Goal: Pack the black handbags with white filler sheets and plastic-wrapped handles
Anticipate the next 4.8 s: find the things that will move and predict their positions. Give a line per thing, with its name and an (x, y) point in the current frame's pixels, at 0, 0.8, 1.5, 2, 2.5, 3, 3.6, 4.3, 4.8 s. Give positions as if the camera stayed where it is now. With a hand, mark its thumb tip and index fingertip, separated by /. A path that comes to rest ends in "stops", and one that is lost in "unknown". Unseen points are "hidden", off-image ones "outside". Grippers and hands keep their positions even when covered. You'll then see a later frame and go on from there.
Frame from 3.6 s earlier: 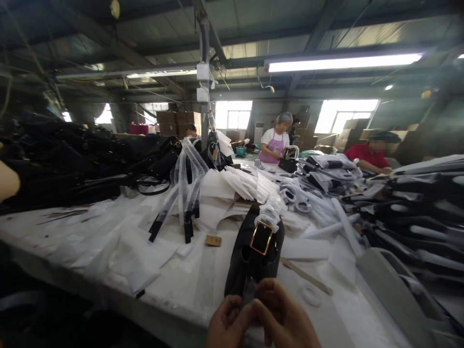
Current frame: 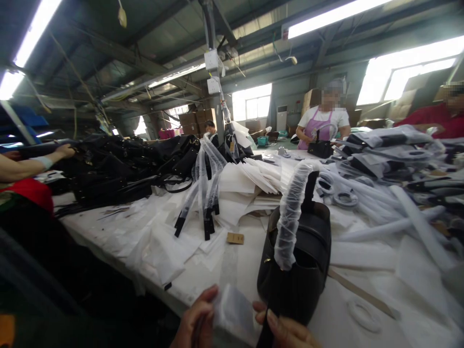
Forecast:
small translucent plastic wrap sheet: hidden (250, 302) (231, 339) outside (241, 326) (266, 299) (262, 286) (266, 279) (265, 296)

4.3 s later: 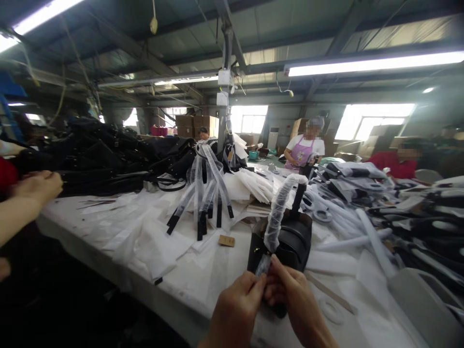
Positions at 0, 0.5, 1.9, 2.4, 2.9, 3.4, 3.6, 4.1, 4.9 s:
small translucent plastic wrap sheet: (262, 270) (261, 283) hidden hidden hidden (260, 282) (259, 282) (263, 285) (265, 288)
left hand: (262, 289)/(267, 279) (251, 295)/(257, 277) unknown
right hand: (270, 258)/(265, 277) (268, 261)/(267, 288) outside outside outside (264, 272)/(266, 296) (265, 276)/(266, 299) (269, 289)/(261, 290) (266, 301)/(259, 307)

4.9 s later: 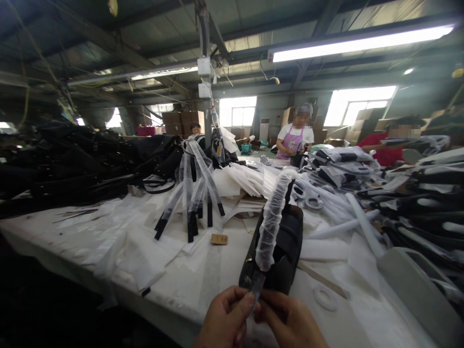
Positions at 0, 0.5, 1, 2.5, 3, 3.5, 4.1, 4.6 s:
black handbag with plastic-wrapped handle: (274, 254) (279, 243) (272, 249) (285, 261) (281, 269) (276, 277) (271, 282) (271, 285)
left hand: (253, 291)/(254, 307) (254, 292)/(253, 296) (250, 290)/(249, 298) (269, 275)/(271, 256) unknown
right hand: (258, 302)/(251, 309) (237, 279)/(221, 273) (248, 275)/(232, 282) (286, 293)/(309, 262) unknown

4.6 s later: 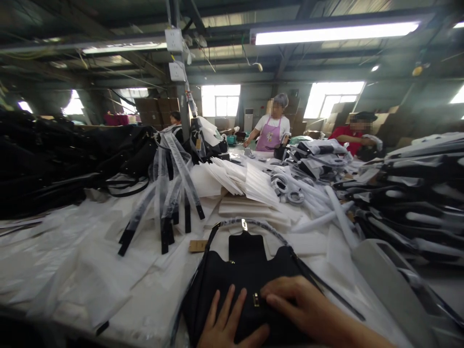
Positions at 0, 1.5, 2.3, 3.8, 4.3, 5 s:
black handbag with plastic-wrapped handle: (254, 298) (262, 303) (264, 304) (266, 304) (264, 299) (266, 298)
left hand: (246, 330)/(264, 322) (253, 312)/(249, 313) (253, 286)/(249, 292) (258, 311)/(256, 287) (257, 282)/(246, 273) (254, 277)/(258, 280)
right hand: (269, 297)/(257, 293) (264, 308)/(258, 281) (263, 310)/(256, 280) (266, 312)/(261, 282) (254, 303)/(253, 290) (256, 296)/(251, 290)

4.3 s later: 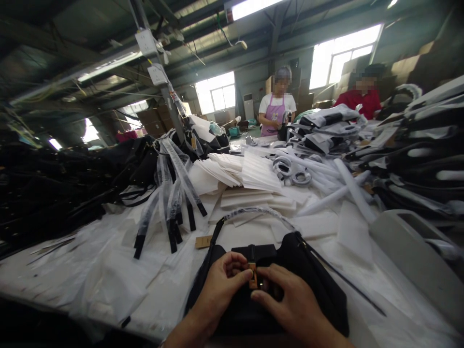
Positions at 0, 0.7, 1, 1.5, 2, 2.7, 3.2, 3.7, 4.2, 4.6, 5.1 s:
left hand: (254, 272)/(245, 263) (253, 266)/(258, 269) (252, 263)/(254, 268) (253, 266)/(253, 271) (254, 266)/(253, 271) (247, 268)/(248, 276) (246, 269)/(249, 276) (244, 270)/(248, 278) (251, 286)/(255, 295) (259, 276)/(255, 272) (258, 271)/(252, 274)
right hand: (255, 292)/(254, 280) (258, 285)/(253, 279) (258, 287)/(254, 280) (257, 289)/(256, 286) (256, 292)/(255, 287) (257, 291)/(256, 288) (256, 293)/(255, 288) (256, 297)/(256, 291) (256, 300)/(260, 296) stops

